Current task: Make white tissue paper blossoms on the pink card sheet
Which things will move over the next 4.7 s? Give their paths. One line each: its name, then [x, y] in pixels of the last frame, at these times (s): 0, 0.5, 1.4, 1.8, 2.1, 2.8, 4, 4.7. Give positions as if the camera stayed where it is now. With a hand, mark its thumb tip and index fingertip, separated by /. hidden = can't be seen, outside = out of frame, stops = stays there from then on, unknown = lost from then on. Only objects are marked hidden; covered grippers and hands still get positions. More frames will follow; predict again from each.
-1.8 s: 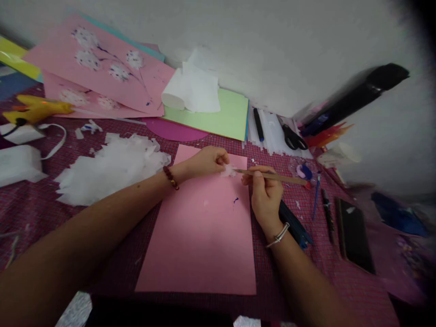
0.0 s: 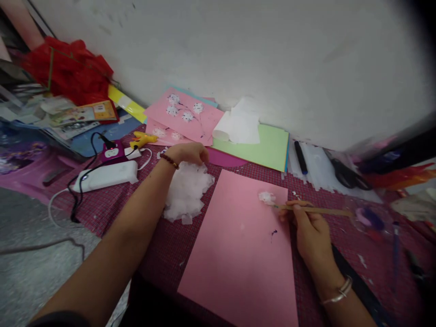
thin wooden-handled craft tool: [312, 210] [314, 210] [323, 210] [313, 210] [303, 210] [302, 207] [295, 209] [282, 214]
small white tissue square: hidden hidden [225, 188] [251, 180] [250, 183] [258, 186] [265, 196] hidden
left hand: [199, 166]/[204, 166] [203, 161]/[205, 159] [223, 186]/[219, 186] [252, 183]/[244, 184] [251, 181]/[242, 184] [256, 184]/[251, 188] [256, 193]/[267, 186] [241, 169]/[243, 171]
right hand: [294, 205]/[288, 205] [294, 203]/[288, 204] [305, 203]/[296, 204] [297, 204]/[290, 205] [285, 205]/[279, 204] [288, 202]/[280, 202] [281, 204]/[274, 203] [273, 212]/[263, 206]

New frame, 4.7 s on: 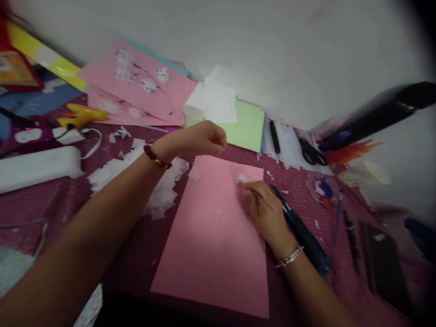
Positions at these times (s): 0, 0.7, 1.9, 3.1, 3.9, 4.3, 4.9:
thin wooden-handled craft tool: [258, 195] [284, 190] [289, 193] [271, 192] [285, 189] [267, 190] [275, 186]
small white tissue square: [195, 173] [201, 168] [241, 183] hidden hidden hidden hidden
small white tissue square: hidden hidden hidden hidden [197, 161] [230, 163] [229, 176]
left hand: [217, 152]/[219, 154] [198, 168]/[197, 167] [234, 178]/[240, 178] [211, 132]/[213, 133] [197, 153]/[200, 156] [228, 159]/[233, 147] [228, 171]/[228, 173]
right hand: [249, 194]/[240, 189] [270, 185]/[262, 187] [274, 187]/[265, 186] [257, 190]/[249, 189] [269, 184]/[263, 187] [256, 188]/[250, 187] [262, 183]/[256, 183]

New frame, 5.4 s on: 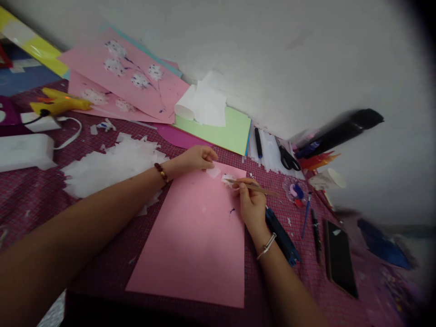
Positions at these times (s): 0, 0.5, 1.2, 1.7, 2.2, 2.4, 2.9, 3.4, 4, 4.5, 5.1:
thin wooden-handled craft tool: [251, 186] [254, 186] [251, 187] [249, 185] [249, 189] [243, 187] [244, 193] [265, 190] stops
small white tissue square: [213, 171] [221, 184] [211, 184] [224, 182] [224, 182] [222, 182] [224, 181] hidden hidden hidden hidden
left hand: [212, 166]/[216, 162] [224, 179]/[227, 183] [210, 177]/[216, 180] [220, 175]/[228, 173] [221, 174]/[228, 172] [220, 173]/[229, 170] [221, 171]/[227, 170] [220, 155]/[223, 152] [157, 148]/[160, 148] [154, 153]/[153, 151] [155, 155]/[156, 157]
right hand: [242, 184]/[237, 184] [245, 182]/[240, 183] [240, 185]/[235, 184] [242, 183]/[237, 183] [238, 186]/[233, 186] [237, 187]/[231, 186] [235, 191]/[228, 187] [254, 185]/[250, 186] [249, 185]/[245, 185] stops

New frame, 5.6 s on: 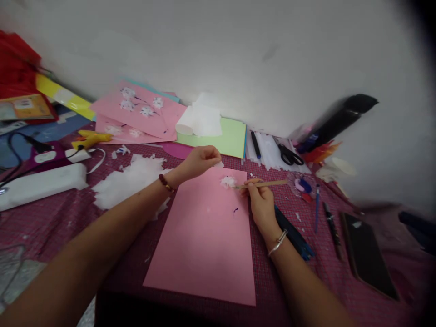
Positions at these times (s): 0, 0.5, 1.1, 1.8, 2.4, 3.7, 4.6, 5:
thin wooden-handled craft tool: [263, 184] [254, 181] [259, 182] [258, 182] [251, 184] [251, 182] [254, 182] [258, 182]
small white tissue square: [219, 165] [214, 173] [214, 175] [213, 175] [212, 175] [215, 178] [214, 179] [228, 184]
left hand: [219, 161]/[218, 164] [216, 168]/[215, 167] [215, 170]/[214, 172] [213, 172]/[212, 172] [213, 173]/[213, 173] [213, 176]/[215, 177] [213, 176]/[214, 176] [229, 180]/[231, 182]
right hand: [250, 182]/[248, 185] [244, 180]/[239, 183] [246, 181]/[244, 184] [247, 180]/[244, 183] [240, 183]/[236, 185] [242, 181]/[238, 182] [245, 179]/[242, 182] [247, 179]/[244, 181]

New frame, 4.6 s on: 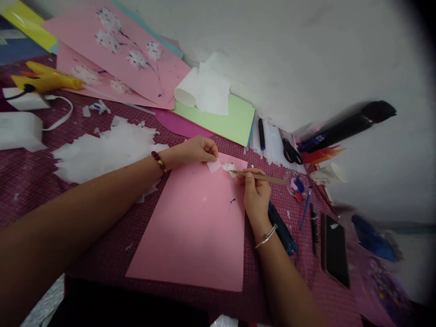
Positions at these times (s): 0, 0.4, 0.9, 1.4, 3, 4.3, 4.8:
thin wooden-handled craft tool: [258, 176] [263, 177] [261, 181] [252, 181] [269, 180] [270, 180] [273, 181]
small white tissue square: [214, 165] [228, 173] [227, 173] [229, 171] hidden hidden hidden
left hand: [214, 161]/[215, 162] [230, 169]/[232, 171] [230, 169]/[232, 171] [229, 160]/[230, 161] [181, 138]/[184, 140] [171, 151]/[178, 154] [174, 169]/[169, 174]
right hand: [249, 172]/[245, 173] [251, 172]/[247, 173] [250, 174]/[243, 177] [241, 177]/[234, 177] [255, 175]/[249, 175] [256, 175]/[251, 175] [258, 176]/[252, 176]

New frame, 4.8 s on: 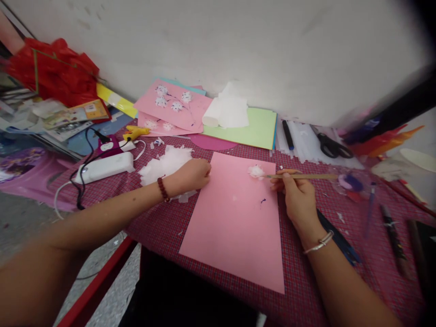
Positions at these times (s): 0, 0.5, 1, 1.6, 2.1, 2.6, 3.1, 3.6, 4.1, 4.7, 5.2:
thin wooden-handled craft tool: [302, 176] [301, 175] [301, 175] [296, 177] [285, 179] [282, 181] [262, 185] [287, 177] [272, 180] [285, 178] [285, 178]
small white tissue square: hidden [205, 165] [224, 183] [224, 183] [224, 181] [223, 179] [218, 169] [244, 165] [256, 176] [252, 168] [246, 183]
small white tissue square: hidden hidden hidden hidden hidden [222, 191] [221, 187] [243, 186] [247, 207] [247, 207] hidden
left hand: [207, 175]/[204, 179] [207, 162]/[204, 163] [213, 176]/[224, 166] [218, 188]/[219, 190] [239, 205]/[233, 193] [229, 176]/[218, 181] [221, 169]/[216, 173] [244, 169]/[236, 176] [260, 176]/[246, 183] [248, 171]/[257, 159] [247, 186]/[261, 179]
right hand: [285, 173]/[279, 174] [283, 173]/[277, 175] [282, 173]/[277, 176] [279, 175]/[274, 176] [272, 178]/[267, 179] [268, 179]/[263, 180] [248, 183]/[242, 186] [275, 176]/[266, 179] [256, 182]/[258, 187] [270, 177]/[268, 181] [271, 177]/[269, 182]

